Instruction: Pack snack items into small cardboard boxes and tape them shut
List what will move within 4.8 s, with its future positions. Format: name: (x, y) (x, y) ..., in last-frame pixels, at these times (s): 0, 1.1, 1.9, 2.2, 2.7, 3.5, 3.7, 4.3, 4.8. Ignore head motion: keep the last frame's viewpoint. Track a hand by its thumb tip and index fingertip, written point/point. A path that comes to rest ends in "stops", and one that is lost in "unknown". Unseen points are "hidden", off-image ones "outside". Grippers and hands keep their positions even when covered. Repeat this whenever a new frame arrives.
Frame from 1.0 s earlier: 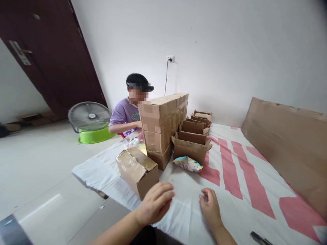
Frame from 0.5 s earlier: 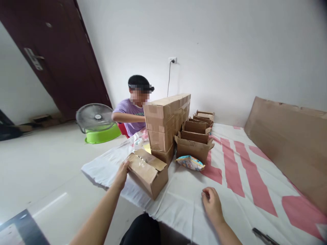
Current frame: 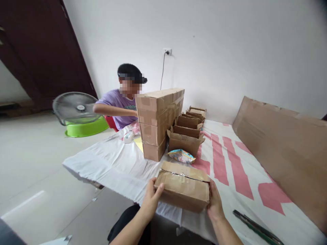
small brown cardboard box: (183, 186) (206, 199) (195, 198) (199, 198) (205, 199) (206, 203) (204, 203) (202, 196) (205, 197)
green and black utility knife: (257, 228) (260, 230) (213, 184) (230, 192) (263, 208) (257, 229) (263, 232) stops
left hand: (162, 183)/(159, 179) (181, 181)/(186, 180) (181, 181)/(186, 180) (181, 180)/(187, 180) (181, 181)/(187, 180) (183, 189)/(185, 183) (184, 188)/(186, 182) stops
right hand: (211, 181)/(205, 177) (251, 226)/(247, 216) (204, 185)/(196, 182) (217, 192)/(208, 187) (255, 204)/(237, 196) (247, 208)/(245, 200) (231, 206)/(228, 197) (199, 184)/(197, 174) (200, 206)/(194, 213)

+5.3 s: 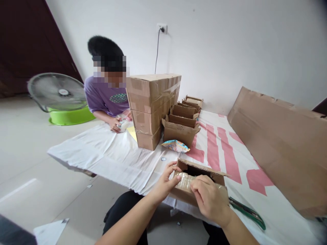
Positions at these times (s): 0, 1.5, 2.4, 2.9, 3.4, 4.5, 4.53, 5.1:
right hand: (197, 189)/(194, 196) (190, 197)/(190, 179) (185, 219)/(177, 217) (179, 213)/(173, 213) (177, 210)/(174, 202) (202, 210)/(197, 206) (203, 208)/(199, 202) (201, 189)/(200, 177)

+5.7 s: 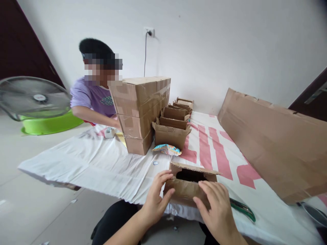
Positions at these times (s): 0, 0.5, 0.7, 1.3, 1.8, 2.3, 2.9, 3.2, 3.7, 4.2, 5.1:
small brown cardboard box: (191, 185) (192, 187) (192, 185) (192, 182) (192, 181) (192, 181) (192, 182) (183, 177) (169, 166) (165, 159) (165, 159)
green and white drink carton: hidden (182, 184) (182, 184) (182, 184) (182, 184) (179, 185) (185, 181) (226, 167) (227, 190) (207, 201) (203, 201)
left hand: (171, 188)/(172, 176) (183, 202)/(189, 199) (191, 210)/(192, 194) (173, 198)/(172, 185) (172, 197)/(171, 191) (172, 199)/(171, 192) (169, 195)/(168, 190) (160, 186)/(155, 183) (150, 178)/(144, 175) (153, 183)/(152, 173) (186, 211)/(193, 189)
right hand: (198, 197)/(200, 185) (196, 201)/(194, 192) (198, 198)/(198, 189) (203, 197)/(210, 169) (206, 178)/(207, 167) (189, 195)/(183, 181) (194, 185)/(188, 174) (223, 170)/(220, 161) (227, 192)/(222, 187) (208, 205)/(209, 190) (198, 209)/(203, 188)

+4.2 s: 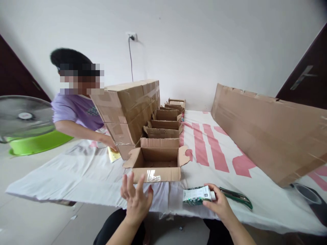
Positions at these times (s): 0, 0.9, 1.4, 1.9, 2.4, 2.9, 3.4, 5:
small brown cardboard box: (157, 162) (157, 162) (157, 162) (157, 162) (157, 162) (157, 162) (157, 162) (157, 155)
green and white drink carton: (198, 196) (194, 197) (202, 172) (204, 168) (186, 194) (163, 188) (160, 186) (151, 177)
left hand: (148, 187)/(144, 176) (184, 209)/(189, 187) (197, 168)/(190, 160) (199, 168)/(193, 157) (181, 207)/(179, 187) (155, 199)/(156, 181) (152, 192)/(151, 180) (147, 185)/(147, 171)
right hand: (204, 200)/(205, 185) (195, 206)/(199, 184) (207, 175)/(208, 166) (210, 166)/(209, 162) (193, 193)/(195, 182) (170, 193)/(176, 180) (174, 190)/(176, 180) (171, 167)/(173, 164)

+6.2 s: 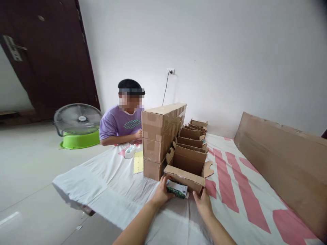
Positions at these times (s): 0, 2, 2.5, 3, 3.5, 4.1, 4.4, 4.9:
small cardboard box with shiny tape: hidden hidden (139, 215) outside (219, 244) outside outside (215, 244)
green and black utility knife: outside outside outside outside outside outside (244, 223) (219, 220)
right hand: (195, 190)/(198, 187) (195, 202)/(196, 200) outside/(184, 212) outside/(237, 227) outside/(254, 244) outside (254, 228)/(241, 211) (222, 225)/(206, 216)

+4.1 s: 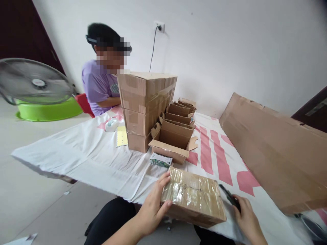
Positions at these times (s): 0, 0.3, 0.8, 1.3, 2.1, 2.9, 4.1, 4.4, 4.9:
green and black utility knife: (235, 201) (220, 181) (199, 179) (214, 185) (221, 189) (222, 190) (218, 198) (218, 199) (217, 213)
left hand: (170, 199)/(172, 180) (171, 199)/(174, 187) (171, 201)/(174, 190) (170, 199)/(173, 190) (170, 199)/(173, 190) (170, 199)/(173, 189) (172, 199)/(172, 182) (173, 202)/(172, 184) (178, 202)/(178, 198)
right hand: (235, 203)/(233, 194) (223, 184)/(216, 174) (199, 184)/(186, 178) (214, 189)/(201, 184) (223, 191)/(209, 187) (224, 192)/(210, 188) (215, 215)/(212, 198) (218, 214)/(215, 203) (226, 213)/(217, 212)

